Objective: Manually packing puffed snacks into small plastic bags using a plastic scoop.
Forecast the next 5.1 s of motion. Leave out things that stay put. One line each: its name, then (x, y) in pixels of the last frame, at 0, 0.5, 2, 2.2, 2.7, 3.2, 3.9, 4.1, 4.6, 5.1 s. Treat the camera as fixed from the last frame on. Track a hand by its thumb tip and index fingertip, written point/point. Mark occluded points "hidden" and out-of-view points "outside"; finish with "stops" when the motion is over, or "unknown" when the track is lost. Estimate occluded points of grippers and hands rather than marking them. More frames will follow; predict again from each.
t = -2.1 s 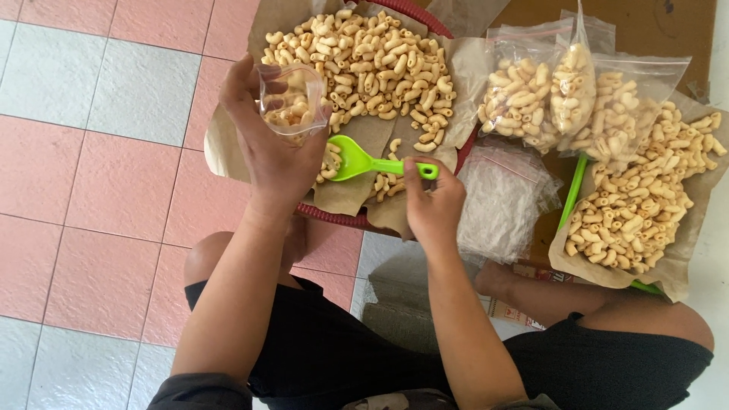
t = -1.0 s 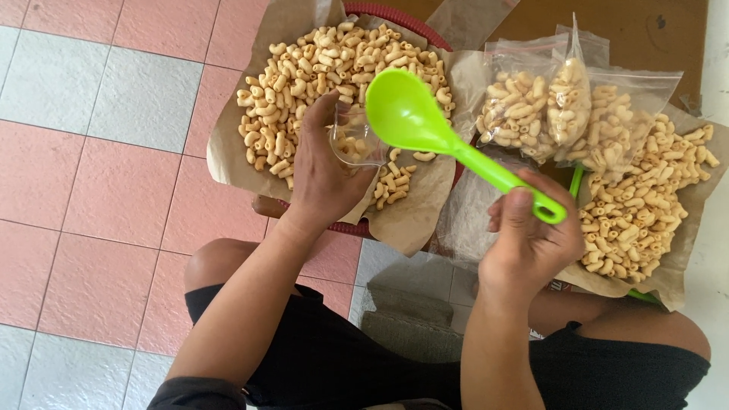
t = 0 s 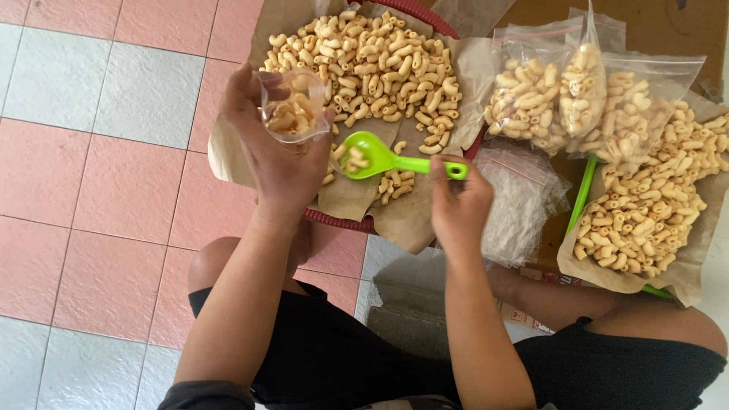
green plastic scoop: (394, 162) (475, 132) (410, 144) (421, 145) (462, 142) (473, 140) (404, 152) (447, 142) (451, 147) (441, 146)
clear zip bag of snacks: (293, 107) (362, 131) (329, 120) (329, 121) (358, 131) (317, 115) (285, 108) (313, 114) (354, 137) (288, 111)
left hand: (321, 112)/(247, 69) (378, 142)/(333, 89) (357, 127)/(289, 78) (357, 127)/(291, 78) (379, 148)/(331, 89) (349, 122)/(275, 76) (319, 115)/(235, 73) (339, 120)/(264, 77) (386, 145)/(323, 97) (324, 116)/(242, 70)
right hand: (434, 164)/(431, 164) (549, 161)/(542, 153) (447, 154)/(447, 155) (458, 157)/(459, 157) (519, 183)/(526, 167) (516, 161)/(518, 155) (442, 160)/(440, 159) (492, 158)/(488, 158) (520, 209)/(527, 188) (477, 152)/(476, 151)

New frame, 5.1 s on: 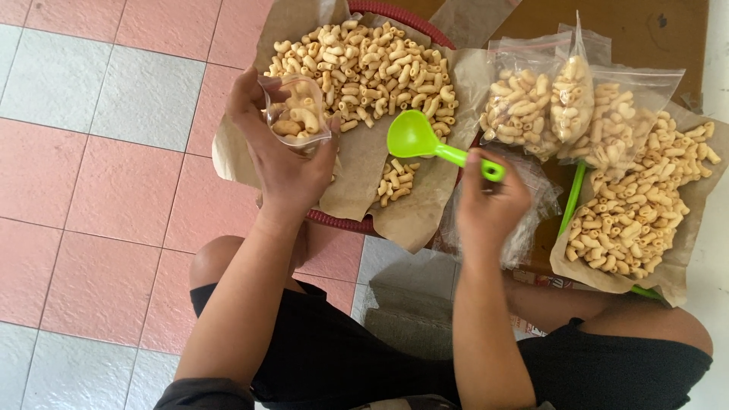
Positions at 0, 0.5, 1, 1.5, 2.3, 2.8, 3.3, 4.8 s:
green plastic scoop: (439, 149) (394, 150) (476, 129) (490, 132) (392, 165) (486, 136) (482, 142) (463, 174)
clear zip bag of snacks: (296, 112) (308, 114) (348, 129) (350, 132) (306, 113) (359, 133) (357, 137) (367, 159)
left hand: (329, 118)/(254, 72) (342, 121)/(270, 74) (370, 138)/(314, 84) (376, 142)/(321, 93) (339, 116)/(264, 73) (380, 142)/(328, 91) (384, 148)/(327, 97) (407, 174)/(340, 111)
right hand: (472, 155)/(472, 154) (430, 157)/(427, 158) (535, 157)/(533, 148) (548, 184)/(552, 173) (432, 167)/(426, 175) (543, 180)/(543, 167) (538, 198)/(548, 183) (358, 205)/(376, 126)

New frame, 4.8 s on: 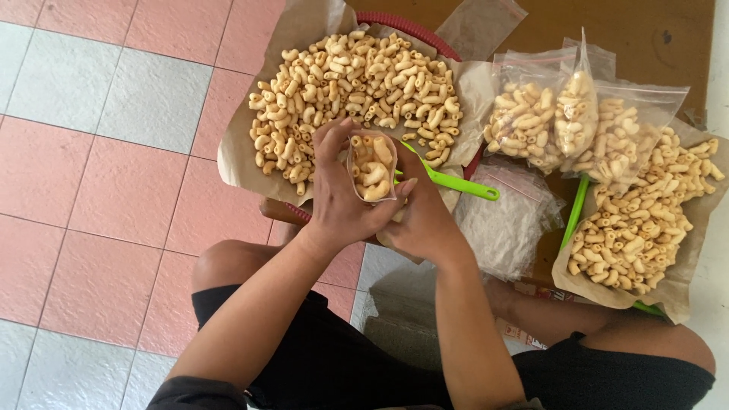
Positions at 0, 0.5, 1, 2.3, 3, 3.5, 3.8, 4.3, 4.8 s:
clear zip bag of snacks: (371, 166) (391, 142) (396, 158) (393, 185) (390, 171) (397, 180) (396, 177) (398, 184) (405, 178)
left hand: (411, 181)/(347, 118) (392, 175)/(387, 129) (405, 183)/(397, 154) (400, 159)/(391, 139) (386, 151)/(373, 148) (398, 160)/(394, 153) (393, 159)/(389, 138) (393, 152)/(398, 150) (401, 174)/(400, 154)
right hand: (361, 211)/(381, 133) (394, 177)/(392, 132) (401, 168)/(397, 162) (409, 161)/(399, 175) (394, 169)/(392, 160) (392, 173)/(394, 164) (389, 179)/(393, 164) (404, 164)/(400, 164) (411, 156)/(410, 159)

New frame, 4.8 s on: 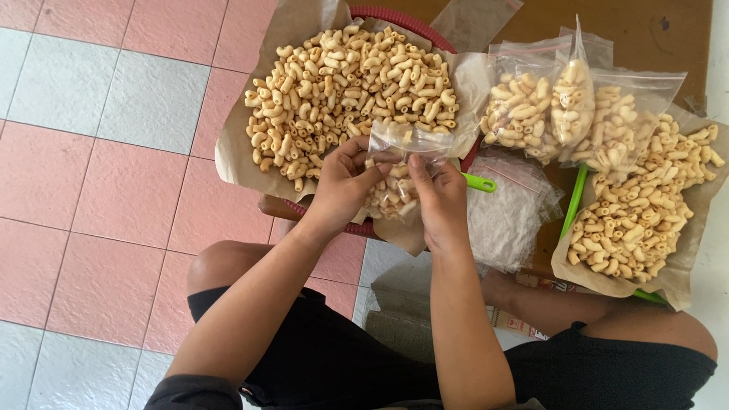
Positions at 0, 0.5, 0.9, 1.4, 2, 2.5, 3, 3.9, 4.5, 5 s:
clear zip bag of snacks: (401, 173) (398, 192) (389, 191) (396, 171) (402, 173) (405, 178) (404, 185) (410, 181) (422, 146) (626, 114)
left hand: (397, 169)/(395, 149) (413, 171)/(409, 167) (396, 146)/(400, 157) (371, 132)/(376, 141) (371, 139)/(374, 145) (390, 155)/(391, 155) (398, 168)/(395, 165) (388, 158)/(376, 156) (319, 112)/(330, 117) (376, 142)/(381, 146)
right hand: (406, 151)/(405, 154) (404, 155)/(401, 162) (399, 157)/(399, 159) (445, 150)/(445, 151) (446, 154)/(444, 152) (411, 161)/(418, 161) (407, 167)/(412, 172) (450, 157)/(453, 149) (422, 195)/(438, 153) (650, 157)/(669, 149)

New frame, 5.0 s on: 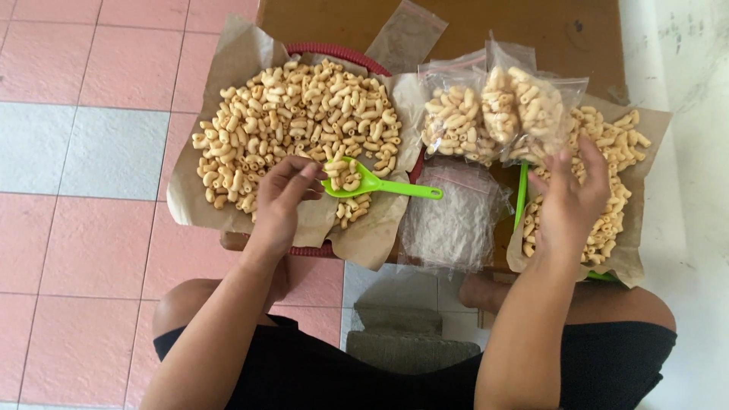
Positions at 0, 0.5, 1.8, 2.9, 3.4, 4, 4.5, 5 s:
empty clear zip bag: hidden hidden (456, 230) (393, 225) (352, 169) (365, 202) (339, 219) (341, 222)
empty clear zip bag: hidden hidden (463, 236) (431, 244) (469, 222) (433, 225) hidden hidden
left hand: (313, 168)/(320, 171) (371, 213)/(370, 207) (381, 225)/(370, 181) (346, 190)/(352, 192) (339, 181)/(332, 166) (355, 199)/(350, 198) (348, 217)/(323, 215) (349, 219)/(325, 217)
right hand: (563, 148)/(582, 138) (429, 205)/(440, 196) (466, 203)/(456, 209) (448, 196)/(440, 205) (503, 196)/(498, 186) (440, 189)/(446, 168) (343, 209)/(341, 173) (347, 206)/(339, 197)

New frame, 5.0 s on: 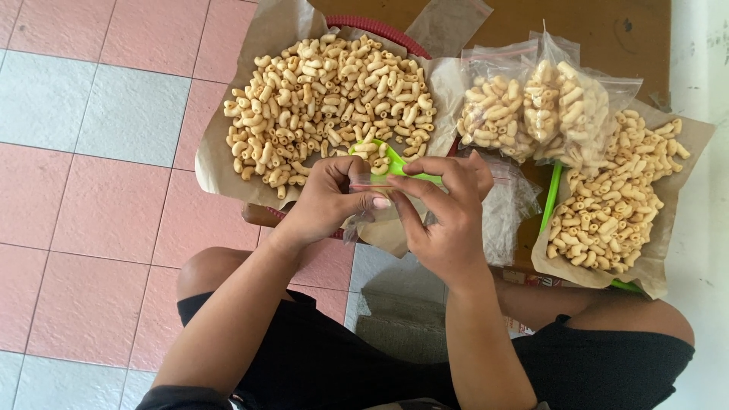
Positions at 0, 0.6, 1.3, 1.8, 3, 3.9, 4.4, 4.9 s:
empty clear zip bag: (382, 205) (382, 211) (363, 225) (361, 233) (433, 158) (380, 170) (322, 143) (298, 125)
left hand: (389, 203)/(362, 199) (388, 210)/(363, 202) (382, 205)/(415, 200) (363, 211)/(412, 181) (340, 239)/(407, 164) (372, 180)/(388, 148) (343, 151)/(339, 118) (329, 143)/(313, 109)
right hand: (391, 189)/(387, 179) (396, 184)/(396, 189) (391, 195)/(390, 196) (390, 217)/(388, 207) (453, 185)/(497, 123) (380, 210)/(366, 180) (348, 221)/(366, 149) (364, 210)/(349, 183)

